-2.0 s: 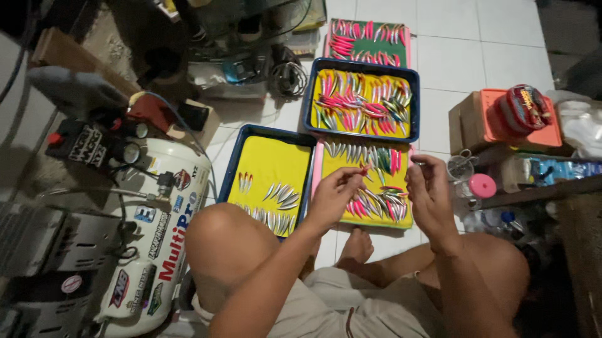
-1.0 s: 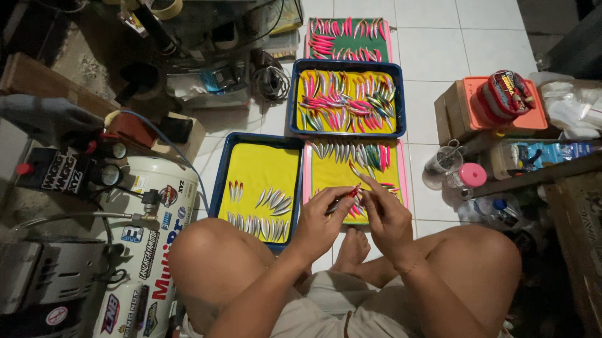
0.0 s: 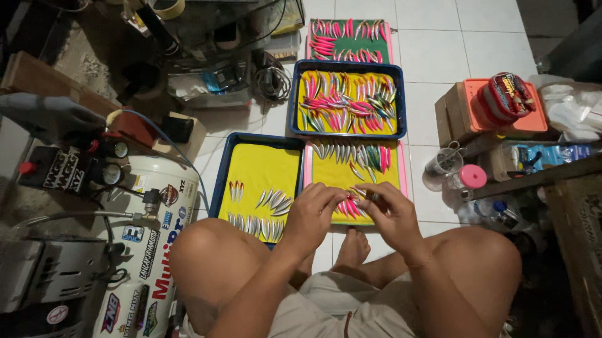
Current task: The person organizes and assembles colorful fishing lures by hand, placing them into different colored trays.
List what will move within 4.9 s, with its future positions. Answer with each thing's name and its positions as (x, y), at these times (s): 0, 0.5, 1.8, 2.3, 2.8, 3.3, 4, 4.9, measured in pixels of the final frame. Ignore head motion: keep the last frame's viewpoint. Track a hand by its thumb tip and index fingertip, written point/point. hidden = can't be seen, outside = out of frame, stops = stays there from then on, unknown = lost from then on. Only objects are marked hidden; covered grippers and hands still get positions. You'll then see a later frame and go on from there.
red-headed silver fishing lure: (344, 194) (342, 197) (344, 200) (333, 190) (332, 186) (330, 188) (335, 194) (349, 206)
small metal craft knife: (371, 196) (378, 206) (368, 218) (367, 209) (370, 208) (373, 211) (371, 207) (391, 197)
left hand: (344, 196)/(346, 197) (347, 197)/(349, 198) (350, 201)/(348, 198) (339, 189)/(342, 189) (337, 189)/(344, 185) (339, 195)/(338, 186) (344, 198)/(341, 187) (354, 204)/(360, 199)
right hand: (359, 200)/(359, 186) (357, 204)/(354, 201) (356, 204)/(354, 201) (353, 200)/(348, 204) (343, 209)/(348, 195) (343, 212)/(345, 209) (354, 201)/(353, 201) (369, 192)/(364, 192)

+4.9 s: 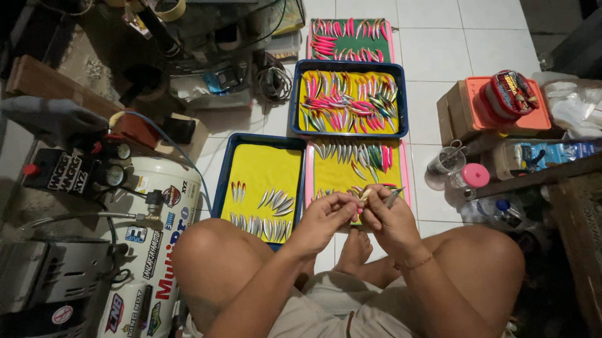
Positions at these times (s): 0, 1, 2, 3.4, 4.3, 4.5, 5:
red-headed silver fishing lure: (350, 207) (332, 212) (341, 208) (329, 199) (333, 193) (340, 198) (343, 201)
small metal craft knife: (392, 197) (404, 208) (374, 218) (334, 266) (369, 222) (368, 225) (367, 239)
left hand: (355, 204)/(361, 199) (350, 210)/(337, 199) (351, 215)/(346, 200) (329, 186)/(334, 189) (315, 180)/(318, 182) (344, 194)/(334, 183) (332, 195)/(340, 195)
right hand: (371, 192)/(365, 193) (374, 194)/(371, 192) (360, 205)/(352, 203) (327, 245)/(309, 237) (349, 208)/(342, 199) (349, 208)/(342, 198) (348, 217)/(345, 204)

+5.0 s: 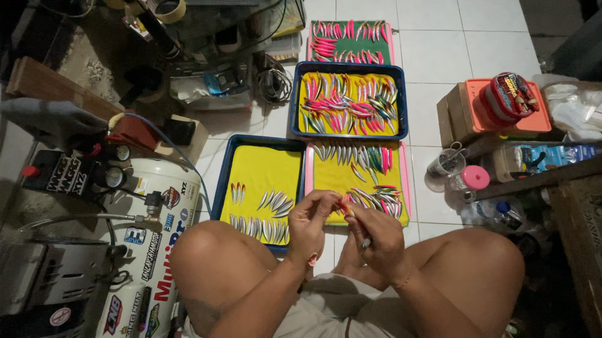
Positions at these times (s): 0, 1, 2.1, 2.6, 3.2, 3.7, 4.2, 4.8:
red-headed silver fishing lure: (342, 204) (340, 209) (339, 205) (340, 204) (348, 199) (347, 208) (321, 185) (178, 133)
small metal craft knife: (366, 241) (360, 247) (369, 243) (363, 239) (376, 229) (376, 226) (373, 208) (395, 201)
left hand: (331, 198)/(339, 198) (328, 197)/(336, 201) (323, 195)/(318, 195) (329, 191)/(333, 198) (344, 197)/(340, 189) (302, 179)/(304, 187) (324, 183)/(334, 192) (185, 147)/(188, 148)
right hand: (347, 220)/(344, 206) (351, 221)/(347, 207) (350, 222)/(348, 207) (352, 215)/(345, 204) (352, 209)/(345, 203) (349, 211)/(336, 210) (349, 203)/(347, 201) (369, 188)/(366, 186)

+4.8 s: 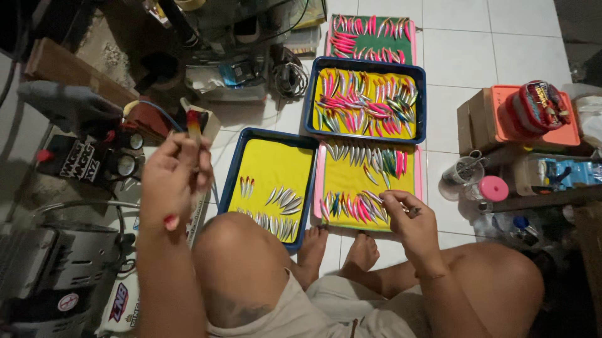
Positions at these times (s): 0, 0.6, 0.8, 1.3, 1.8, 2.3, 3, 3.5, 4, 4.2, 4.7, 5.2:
red-headed silver fishing lure: (194, 130) (255, 187) stops
red-headed silver fishing lure: (371, 176) (371, 176) (371, 176) (371, 176) (371, 176) (371, 176) (371, 176) (369, 173) (353, 151) (341, 157) (376, 201) (364, 192)
small metal craft knife: (412, 211) (393, 202) (390, 196) (354, 192) (367, 312) (382, 280) hidden hidden (370, 163) (366, 203) (430, 206) hidden
left hand: (200, 143)/(202, 144) (257, 197)/(260, 200) (253, 196)/(252, 207) (210, 180)/(215, 207) (334, 294)/(332, 288) (355, 289)/(372, 336) (294, 132)/(301, 162) (319, 150)/(321, 148) (342, 155)/(337, 149) (341, 161)/(354, 164) (386, 208)/(393, 203) (373, 198)/(378, 185)
right hand: (386, 195)/(382, 193) (373, 191)/(369, 192) (372, 185)/(371, 185) (334, 196)/(323, 175) (334, 302)/(322, 270) (351, 260)/(366, 295) (382, 175)/(383, 178) (370, 182)/(377, 180) (351, 156)/(355, 150) (346, 187)/(348, 178) (398, 192)/(394, 200) (405, 196)/(389, 184)

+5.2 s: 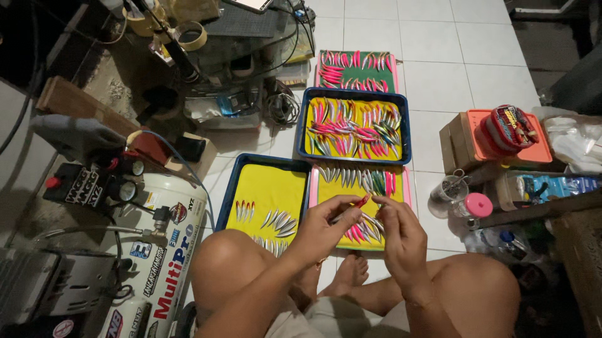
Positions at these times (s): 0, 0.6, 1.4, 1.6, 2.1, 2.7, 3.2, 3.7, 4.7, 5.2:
red-headed silver fishing lure: (352, 207) (353, 209) (357, 211) (359, 215) (352, 208) (355, 207) (349, 210) (345, 208) (343, 196) (348, 199)
small metal craft knife: hidden hidden hidden hidden hidden hidden hidden hidden (364, 234) (389, 218)
left hand: (359, 212)/(363, 200) (361, 214)/(365, 204) (364, 216)/(368, 207) (363, 217)/(368, 217) (359, 210)/(365, 200) (357, 211)/(361, 204) (349, 210)/(351, 208) (349, 211)/(347, 208) (349, 197)/(349, 197) (352, 205)/(356, 199)
right hand: (387, 209)/(373, 199) (378, 213)/(377, 195) (377, 215)/(377, 198) (380, 213)/(377, 202) (375, 215)/(376, 194) (376, 217)/(371, 200) (370, 219)/(359, 212) (385, 213)/(375, 200) (361, 220)/(363, 214) (367, 217)/(363, 223)

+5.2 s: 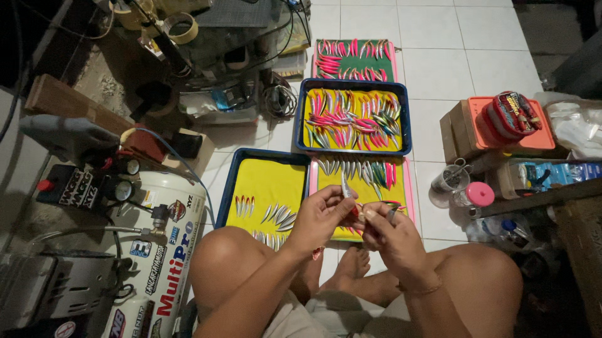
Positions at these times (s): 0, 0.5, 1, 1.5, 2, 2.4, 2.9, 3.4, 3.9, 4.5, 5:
red-headed silver fishing lure: (348, 195) (345, 192) (347, 199) (343, 208) (353, 215) (360, 219) (356, 220) (350, 218) (352, 214) (357, 215) (350, 213)
small metal craft knife: (390, 214) (387, 221) (393, 219) (389, 214) (396, 217) (409, 215) (420, 225) (419, 223) (418, 221) (420, 218) (384, 230)
left hand: (352, 201)/(356, 195) (350, 198)/(354, 191) (354, 208)/(356, 203) (358, 209)/(358, 202) (359, 214)/(366, 213) (367, 224)/(375, 215) (363, 222)/(373, 217) (357, 221)/(363, 212) (361, 221)/(367, 209) (363, 221)/(363, 211) (359, 223)/(356, 206)
right hand: (368, 213)/(364, 219) (361, 219)/(360, 212) (362, 218)/(361, 223) (374, 206)/(370, 212) (374, 208)/(372, 211) (388, 207)/(381, 207) (399, 208)/(399, 203) (378, 215)/(362, 211) (390, 207)/(390, 205) (400, 202)/(392, 215) (376, 217)/(366, 209)

